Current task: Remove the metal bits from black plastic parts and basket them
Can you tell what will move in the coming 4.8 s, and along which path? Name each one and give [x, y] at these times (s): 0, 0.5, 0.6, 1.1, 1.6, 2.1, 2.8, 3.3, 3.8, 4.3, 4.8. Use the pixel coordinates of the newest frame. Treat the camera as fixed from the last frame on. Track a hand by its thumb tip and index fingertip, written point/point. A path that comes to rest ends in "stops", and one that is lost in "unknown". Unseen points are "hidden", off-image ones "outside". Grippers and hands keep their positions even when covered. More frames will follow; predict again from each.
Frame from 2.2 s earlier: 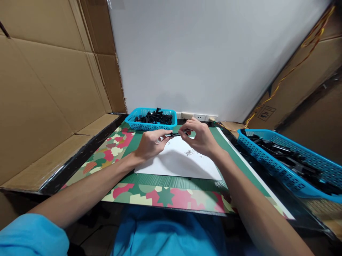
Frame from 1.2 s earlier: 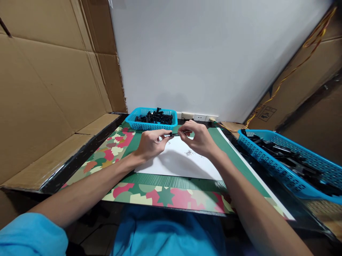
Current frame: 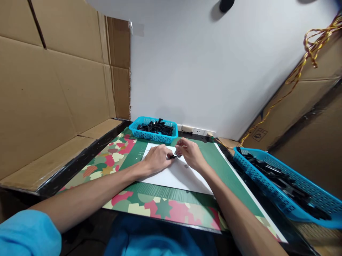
black plastic part: [173, 156] [172, 157] [172, 157] [174, 156] [173, 151] [172, 147] [171, 144] [170, 142] [172, 143] [173, 138] [173, 138]
left hand: [174, 158]/[172, 160] [173, 158]/[170, 161] [174, 158]/[170, 161] [173, 158]/[173, 159] [174, 153]/[173, 151] [174, 150]/[176, 146] [174, 145]/[172, 145] [171, 143]/[172, 142] [171, 144]/[173, 142] stops
right hand: [177, 146]/[178, 149] [175, 149]/[177, 151] [175, 148]/[177, 151] [178, 144]/[180, 147] [178, 143]/[179, 145] [179, 141]/[180, 143] [182, 142]/[178, 141] [177, 144]/[175, 143] [179, 145]/[175, 145] stops

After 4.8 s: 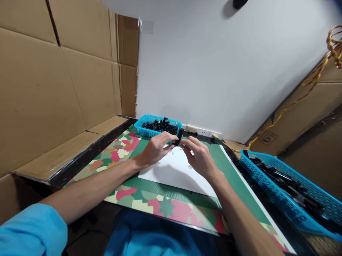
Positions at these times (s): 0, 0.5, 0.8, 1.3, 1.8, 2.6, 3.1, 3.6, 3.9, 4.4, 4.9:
black plastic part: [178, 138] [179, 137] [181, 146] [179, 156] [178, 157] [177, 157] [177, 156] [180, 153] [181, 150] [167, 136] [164, 136]
left hand: [174, 144]/[178, 141] [179, 145]/[177, 140] [181, 149]/[180, 144] [180, 158]/[181, 155] [178, 158]/[180, 159] [177, 159]/[176, 163] [177, 158]/[175, 162] [179, 155]/[179, 155] [178, 152]/[179, 149] [173, 137]/[172, 135] [171, 136]/[169, 133]
right hand: [184, 146]/[178, 146] [184, 145]/[180, 144] [192, 139]/[186, 139] [187, 140]/[186, 150] [180, 144]/[181, 155] [180, 144]/[181, 155] [179, 143]/[180, 156] [188, 138]/[185, 149] [198, 136]/[199, 148] [186, 148]/[186, 149] [176, 153]/[175, 154]

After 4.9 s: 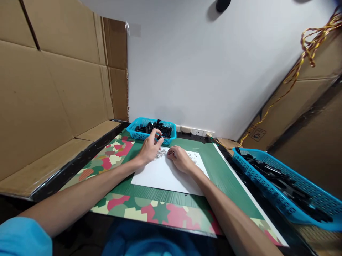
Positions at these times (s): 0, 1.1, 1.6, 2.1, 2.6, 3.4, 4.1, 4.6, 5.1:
black plastic part: [157, 139] [160, 143] [161, 144] [162, 145] [162, 146] [162, 146] [166, 149] [170, 150] [171, 155]
left hand: [163, 139]/[162, 136] [165, 144]/[165, 141] [166, 146]/[166, 143] [166, 148]/[170, 146] [165, 148]/[169, 146] [167, 149]/[170, 147] [171, 147]/[171, 151] [172, 150]/[172, 153] [171, 152]/[173, 157]
right hand: [170, 155]/[169, 156] [174, 154]/[175, 156] [172, 161]/[172, 163] [173, 159]/[174, 161] [173, 161]/[171, 164] [173, 160]/[172, 162] [173, 148]/[173, 150] [175, 147]/[176, 151] [179, 154]/[179, 157]

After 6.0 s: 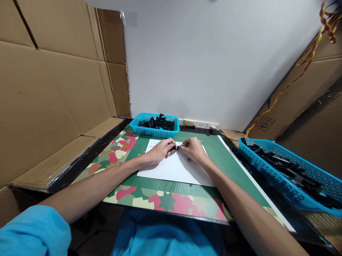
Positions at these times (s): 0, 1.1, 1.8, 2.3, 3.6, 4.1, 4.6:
black plastic part: [175, 148] [176, 147] [177, 149] [177, 150] [178, 149] [183, 145] [288, 170]
left hand: [175, 143]/[176, 148] [175, 142]/[176, 147] [178, 152]/[180, 150] [179, 153]/[181, 150] [177, 152]/[174, 157] [186, 150]/[189, 145] [297, 179]/[300, 177]
right hand: [182, 147]/[182, 148] [182, 150]/[179, 146] [182, 150]/[181, 145] [184, 136]/[184, 140] [183, 139]/[182, 143] [190, 134]/[188, 136] unknown

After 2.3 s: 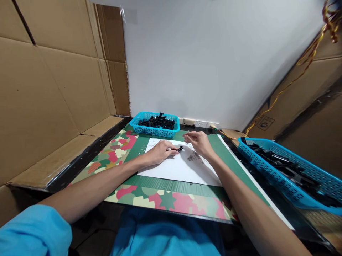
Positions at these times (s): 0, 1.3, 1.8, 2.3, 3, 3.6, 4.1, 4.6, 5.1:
black plastic part: [177, 149] [178, 148] [183, 144] [289, 169] hidden hidden hidden hidden hidden
left hand: [179, 153]/[181, 149] [177, 151]/[174, 157] [187, 149]/[189, 144] [297, 178]/[300, 176] [205, 119]/[203, 119] [164, 119]/[158, 117] unknown

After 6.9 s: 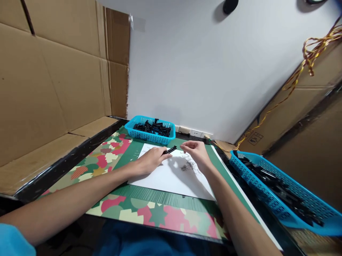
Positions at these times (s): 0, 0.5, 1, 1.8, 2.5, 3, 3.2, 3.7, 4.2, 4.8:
black plastic part: [169, 151] [170, 158] [170, 158] [170, 157] [170, 158] [171, 157] [171, 155] [167, 144] [157, 138] [157, 142]
left hand: [172, 155]/[168, 158] [173, 162]/[163, 165] [174, 160]/[164, 165] [173, 159]/[164, 165] [172, 161]/[165, 164] [172, 159]/[164, 165] [172, 159]/[165, 167] [169, 147]/[163, 152] [160, 137]/[159, 143] [161, 137]/[158, 145]
right hand: [181, 145]/[181, 147] [177, 158]/[177, 160] [176, 158]/[177, 159] [179, 148]/[178, 154] [176, 143]/[174, 149] [176, 146]/[174, 151] [175, 146]/[173, 151] [184, 141]/[180, 146] [172, 154]/[171, 155] [169, 154]/[166, 154]

